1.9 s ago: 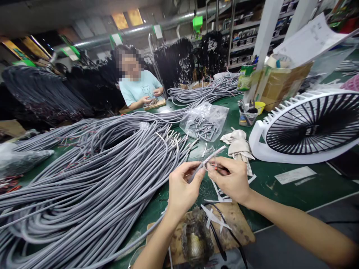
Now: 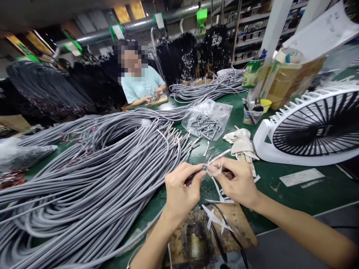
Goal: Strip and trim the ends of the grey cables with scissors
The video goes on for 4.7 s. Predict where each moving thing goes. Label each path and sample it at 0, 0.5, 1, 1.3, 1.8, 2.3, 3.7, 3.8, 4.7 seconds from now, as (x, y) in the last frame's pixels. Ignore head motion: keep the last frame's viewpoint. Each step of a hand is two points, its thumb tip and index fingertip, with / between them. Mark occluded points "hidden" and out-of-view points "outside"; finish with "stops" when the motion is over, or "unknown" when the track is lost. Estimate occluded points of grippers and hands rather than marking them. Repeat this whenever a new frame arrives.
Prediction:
grey cable with stripped end: (201, 170) (200, 172) (202, 168) (184, 163) (189, 160) (192, 164) (194, 175) (196, 176) (193, 173)
left hand: (203, 173)/(207, 169) (204, 173)/(208, 164) (201, 174)/(211, 167) (192, 162)/(194, 156) (191, 163)/(193, 157) (196, 167)/(198, 159) (204, 172)/(204, 167) (206, 174)/(208, 169) (204, 174)/(193, 183)
right hand: (211, 168)/(210, 172) (214, 162)/(213, 168) (240, 135)/(243, 147) (240, 135)/(242, 139) (197, 161)/(192, 161) (201, 156)/(201, 163) (208, 162)/(207, 169) (210, 159)/(211, 166) (257, 125)/(246, 131)

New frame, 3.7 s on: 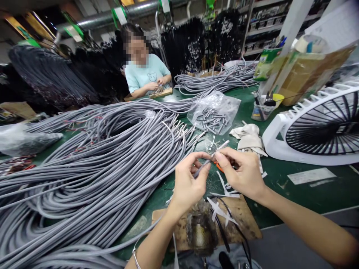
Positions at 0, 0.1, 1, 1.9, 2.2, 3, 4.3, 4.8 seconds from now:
grey cable with stripped end: (202, 167) (204, 169) (201, 166) (202, 158) (199, 161) (184, 153) (200, 159) (203, 160)
left hand: (212, 165)/(212, 160) (215, 168)/(216, 162) (213, 168)/(200, 176) (206, 159)/(208, 163) (201, 157)/(206, 169) (194, 149)/(196, 159) (203, 160)/(205, 159) (208, 160)/(207, 166)
right hand: (218, 155)/(216, 162) (220, 152)/(219, 160) (276, 117)/(262, 124) (211, 154)/(211, 157) (219, 139)/(219, 147) (213, 207)/(212, 211) (216, 146)/(213, 150) (214, 158)/(212, 162)

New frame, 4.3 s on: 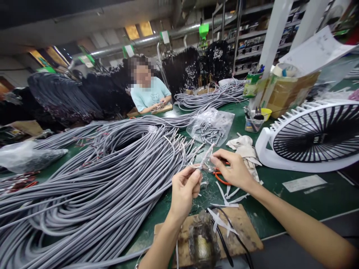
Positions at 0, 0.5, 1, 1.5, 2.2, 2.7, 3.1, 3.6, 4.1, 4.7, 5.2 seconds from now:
grey cable with stripped end: (199, 169) (202, 170) (202, 168) (198, 170) (194, 166) (206, 171) (199, 181) (207, 180) (203, 173) (204, 173) (200, 172)
thin dark metal pick: hidden hidden hidden (220, 195) (223, 195) (227, 180) (228, 196) hidden hidden hidden hidden
left hand: (201, 170)/(203, 169) (205, 170)/(205, 175) (206, 170)/(201, 160) (201, 169)/(201, 167) (197, 167)/(197, 161) (207, 172)/(209, 166) (181, 161)/(184, 167) (208, 182)/(213, 181) (200, 177)/(206, 170) (201, 177)/(207, 170) (201, 176)/(201, 170)
right hand: (213, 157)/(211, 161) (211, 167)/(210, 171) (202, 171)/(204, 166) (209, 175)/(205, 176) (208, 179)/(205, 170) (207, 170)/(207, 176) (211, 178)/(207, 180) (220, 161)/(218, 165) (223, 169)/(225, 170) (214, 170)/(216, 174) (217, 160)/(219, 170)

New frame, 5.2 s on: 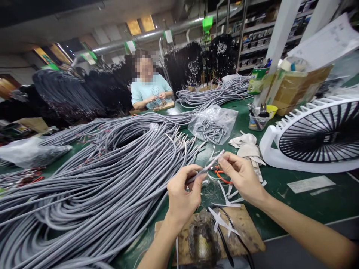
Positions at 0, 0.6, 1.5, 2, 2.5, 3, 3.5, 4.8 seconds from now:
grey cable with stripped end: (201, 172) (202, 171) (198, 174) (201, 171) (199, 170) (202, 169) (199, 169) (210, 173)
left hand: (203, 175)/(202, 169) (199, 174)/(199, 186) (194, 168)/(202, 173) (206, 176)/(200, 157) (193, 163)/(195, 167) (198, 181)/(190, 150) (198, 171)/(201, 171) (210, 175)/(216, 173)
right hand: (219, 159)/(221, 170) (240, 140)/(241, 148) (207, 175)/(205, 177) (208, 171)/(208, 176) (206, 173)/(209, 176) (205, 171)/(206, 174) (211, 161)/(210, 162) (218, 167)/(226, 182)

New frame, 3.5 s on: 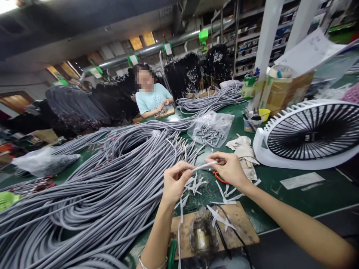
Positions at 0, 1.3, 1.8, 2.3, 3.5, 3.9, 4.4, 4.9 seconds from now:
grey cable with stripped end: (196, 169) (205, 171) (208, 179) (207, 177) (197, 170) (201, 172) (206, 173) (203, 174)
left hand: (194, 170)/(198, 170) (204, 173)/(210, 171) (206, 182)/(211, 178) (204, 180)/(209, 177) (195, 174)/(198, 172) (201, 176)/(203, 173) (206, 179)/(210, 174) (204, 175)/(208, 171)
right hand: (206, 161)/(206, 163) (210, 165)/(219, 179) (207, 164)/(217, 177) (206, 165)/(218, 178) (206, 173)/(209, 185) (208, 171)/(214, 185) (213, 170)/(215, 174) (212, 172)/(212, 176)

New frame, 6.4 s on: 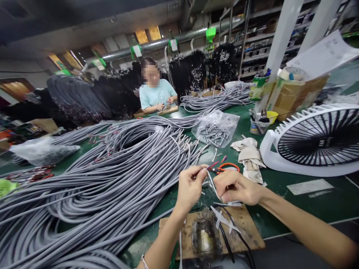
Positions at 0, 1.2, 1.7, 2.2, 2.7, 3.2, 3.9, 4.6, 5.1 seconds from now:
grey cable with stripped end: (203, 170) (189, 161) (198, 169) (203, 172) (188, 163) (195, 166) (206, 169) (200, 171) (201, 168)
orange-handled scissors: (224, 168) (221, 173) (226, 157) (217, 169) (216, 163) (214, 168) (226, 156) (224, 165) (227, 161)
left hand: (210, 168)/(212, 177) (192, 158)/(196, 156) (201, 161)/(206, 168) (210, 172)/(216, 170) (194, 162)/(197, 162) (200, 165)/(205, 171) (212, 170)/(211, 166) (203, 159)/(205, 165) (205, 168)/(201, 165)
right hand: (220, 202)/(227, 207) (231, 172)/(225, 173) (214, 163)/(220, 161) (222, 175)/(221, 178) (214, 164)/(218, 159) (219, 168)/(219, 169) (213, 162)/(222, 162) (212, 168)/(220, 171) (214, 165)/(221, 166)

